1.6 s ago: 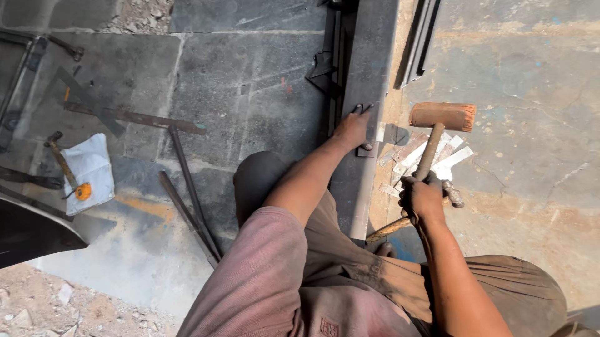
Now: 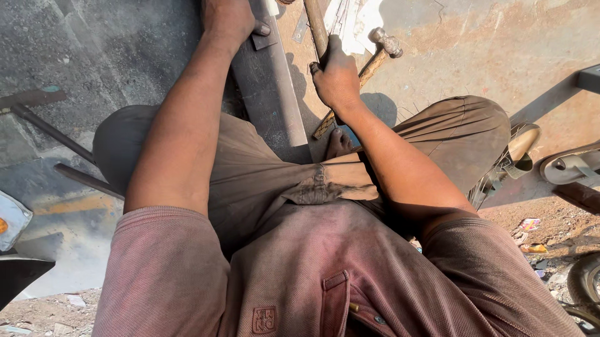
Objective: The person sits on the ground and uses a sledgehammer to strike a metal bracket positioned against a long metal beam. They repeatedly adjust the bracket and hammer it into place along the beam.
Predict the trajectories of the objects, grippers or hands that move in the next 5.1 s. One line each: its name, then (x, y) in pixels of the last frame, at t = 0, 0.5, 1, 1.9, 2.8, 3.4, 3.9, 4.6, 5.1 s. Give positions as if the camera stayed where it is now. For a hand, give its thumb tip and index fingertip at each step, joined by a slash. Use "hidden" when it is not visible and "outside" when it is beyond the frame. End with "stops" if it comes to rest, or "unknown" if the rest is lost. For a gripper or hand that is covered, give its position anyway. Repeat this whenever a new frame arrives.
wooden mallet: (314, 17) (319, 26) (336, 24) (352, 5) (432, 1) outside outside outside (391, 12)
flat dark metal strip: (264, 30) (268, 24) (272, 18) (267, 22) (265, 17) (265, 3) (261, 3) (263, 49) (263, 35)
right hand: (315, 61)/(331, 40) (321, 58)/(333, 39) (339, 47)/(355, 30) (332, 54)/(343, 44) (388, 24)/(389, 25) (381, 24)/(390, 22) (326, 51)/(330, 48) (351, 39)/(349, 43) (359, 46)/(364, 49)

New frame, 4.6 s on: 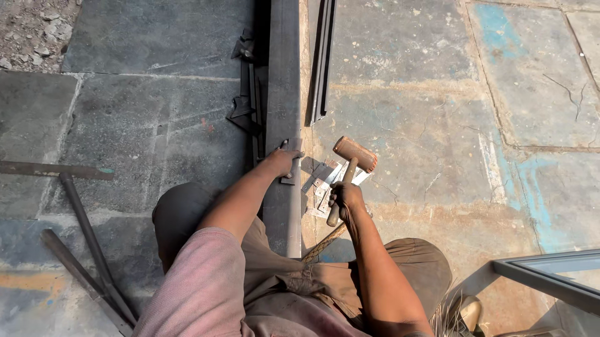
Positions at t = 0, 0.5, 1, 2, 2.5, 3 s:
wooden mallet: (352, 167) (359, 174) (352, 173) (348, 165) (344, 142) (329, 129)
flat dark metal strip: (288, 167) (288, 162) (290, 185) (289, 178) stops
small grey metal bracket: hidden hidden (294, 159) (304, 140) (298, 138) (293, 143)
left hand: (288, 176)/(302, 152) (292, 168)/(300, 147) (292, 179)/(301, 167) (309, 151)/(309, 145) (293, 150)/(298, 144) (283, 134)/(279, 137)
right hand: (335, 184)/(333, 186) (339, 188)/(341, 191) (338, 186)/(338, 187) (334, 183)/(333, 186) (327, 167)/(332, 170) (324, 158)/(334, 139)

